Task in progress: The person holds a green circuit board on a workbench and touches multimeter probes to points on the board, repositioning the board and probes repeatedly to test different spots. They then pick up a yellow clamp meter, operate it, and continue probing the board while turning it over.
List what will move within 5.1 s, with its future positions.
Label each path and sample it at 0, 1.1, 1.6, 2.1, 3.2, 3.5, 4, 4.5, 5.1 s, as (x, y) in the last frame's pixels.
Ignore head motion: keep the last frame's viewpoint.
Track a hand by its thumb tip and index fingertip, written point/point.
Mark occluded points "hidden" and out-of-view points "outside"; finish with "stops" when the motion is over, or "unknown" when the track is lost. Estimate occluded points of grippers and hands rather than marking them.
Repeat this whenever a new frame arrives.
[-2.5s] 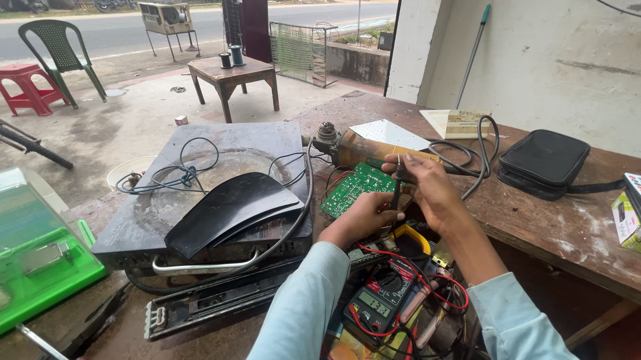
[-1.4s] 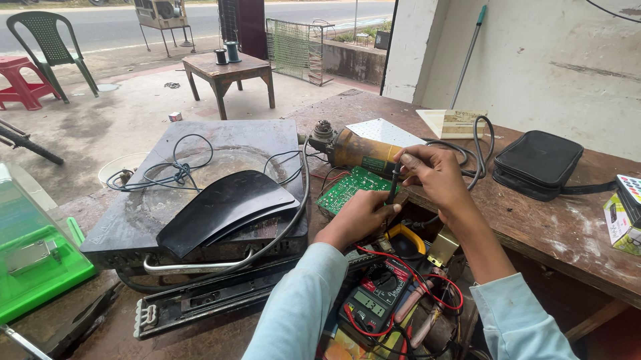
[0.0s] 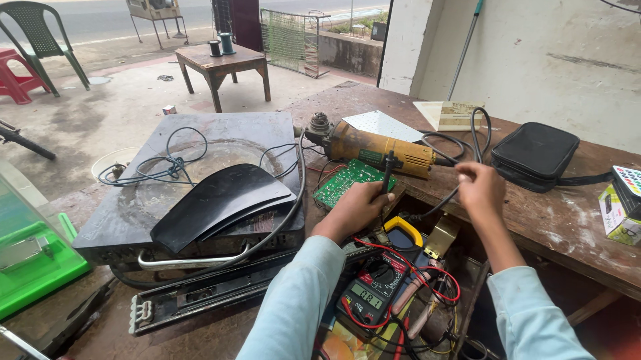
black multimeter probe: (387, 177) (389, 175) (401, 179) (405, 183) (404, 182) (403, 182) stops
left hand: (393, 195)/(383, 199) (396, 192)/(384, 200) (401, 202)/(390, 204) (400, 209)/(389, 210) (398, 208)/(387, 210) stops
right hand: (459, 174)/(456, 165) (505, 187)/(503, 189) (444, 154)/(445, 146) (431, 151)/(429, 148) (428, 154)/(422, 153) (426, 154)/(419, 154) (432, 152)/(430, 152) (423, 158)/(421, 150) (425, 157)/(423, 150)

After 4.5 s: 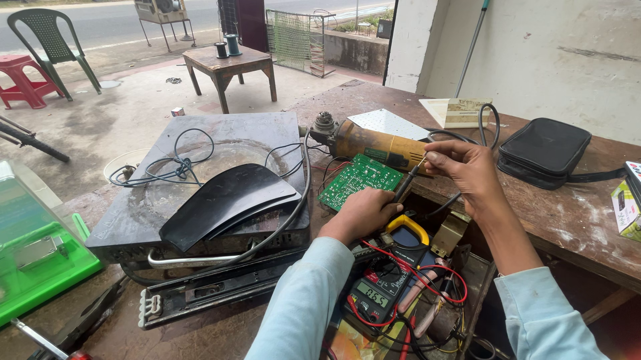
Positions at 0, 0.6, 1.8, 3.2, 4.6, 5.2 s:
right hand: (430, 156)/(428, 148) (432, 155)/(429, 148) (431, 158)/(429, 154) (432, 160)/(428, 154) (420, 165)/(419, 160) (421, 161)/(426, 170)

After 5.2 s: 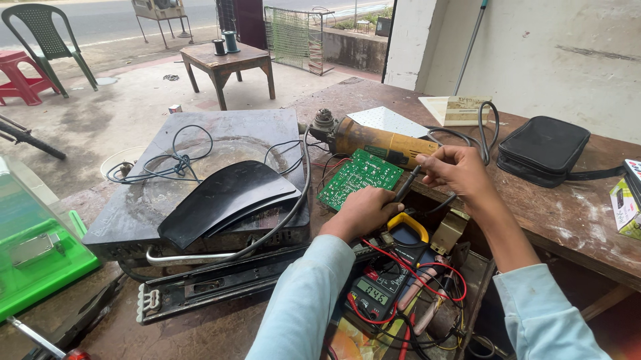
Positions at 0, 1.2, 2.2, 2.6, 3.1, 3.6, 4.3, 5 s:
black multimeter probe: (408, 183) (405, 180) (406, 184) (401, 178) (404, 178) (383, 164) (369, 153) (367, 153)
left hand: (403, 208)/(394, 208) (402, 204)/(390, 207) (401, 206)/(390, 208) (400, 200)/(389, 204) (405, 201)/(395, 203) (395, 177)/(391, 190) (378, 160)/(383, 179) (379, 161)/(385, 179)
right hand: (420, 159)/(425, 168) (422, 153)/(417, 160) (419, 164)/(416, 164) (416, 164)/(406, 165) (418, 155)/(406, 160) (403, 171)/(396, 159) (385, 192)/(385, 200) (382, 194)/(379, 197)

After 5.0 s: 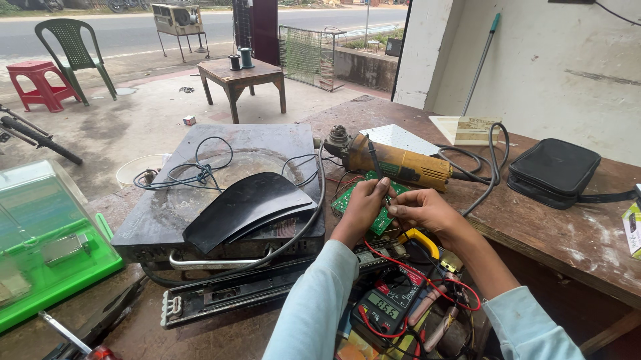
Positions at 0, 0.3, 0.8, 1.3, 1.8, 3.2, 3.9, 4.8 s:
black multimeter probe: (378, 168) (374, 167) (375, 167) (394, 174) (407, 183) (411, 186) stops
left hand: (389, 176)/(394, 195) (387, 177)/(393, 195) (386, 178)/(387, 196) (398, 196)/(394, 200) (403, 208)/(395, 211) (408, 207)/(397, 214) stops
right hand: (391, 209)/(388, 212) (391, 204)/(387, 206) (389, 206)/(387, 203) (423, 164)/(409, 159) (431, 157)/(415, 151) (435, 156)/(427, 158) (432, 157)/(424, 157) (431, 160)/(424, 160)

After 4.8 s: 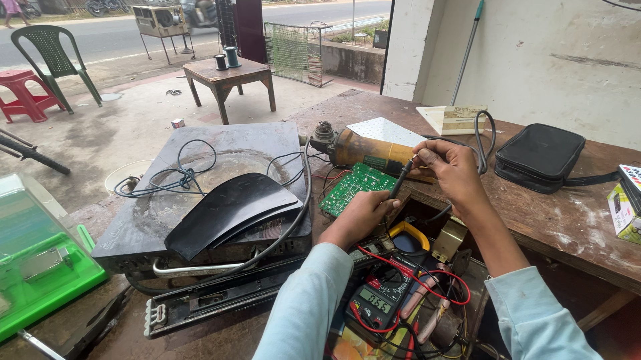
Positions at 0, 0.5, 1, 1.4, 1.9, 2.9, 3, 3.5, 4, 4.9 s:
right hand: (420, 151)/(413, 152) (415, 152)/(410, 153) (419, 155)/(410, 153) (417, 154)/(411, 154) (418, 158)/(411, 157) (422, 161)/(415, 159) (421, 161)/(417, 160) (423, 164)/(420, 165) (428, 159)/(423, 157) (434, 159)/(431, 161)

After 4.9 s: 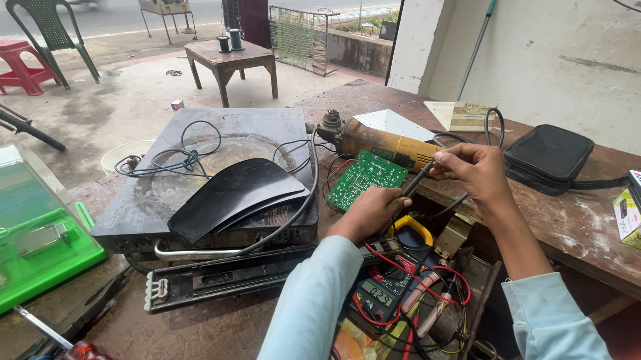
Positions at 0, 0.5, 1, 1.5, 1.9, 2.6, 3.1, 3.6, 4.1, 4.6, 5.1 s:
black multimeter probe: (416, 180) (415, 181) (415, 179) (412, 180) (409, 179) (407, 177) (402, 175) (396, 168) (405, 175) (431, 178) (422, 186)
red multimeter test lead: (414, 274) (414, 274) (414, 274) (414, 274) (414, 274) (414, 274) (414, 274) (414, 274) (414, 274) (413, 265) (412, 248)
left hand: (410, 200)/(401, 204) (411, 201)/(398, 206) (409, 201)/(397, 205) (408, 200)/(393, 206) (407, 199)/(395, 206) (406, 198)/(393, 205) (401, 197)/(389, 206) (396, 191)/(388, 198) (404, 192)/(392, 207) (379, 164)/(381, 170) (356, 172)/(354, 157)
right hand: (439, 155)/(436, 157) (434, 158)/(431, 156) (433, 157)/(430, 157) (430, 157)/(427, 159) (425, 159)/(422, 159) (429, 165)/(425, 158) (420, 169)/(417, 158) (410, 174)/(409, 141) (409, 184)/(418, 148) (424, 171)/(428, 166) (394, 184)/(388, 190)

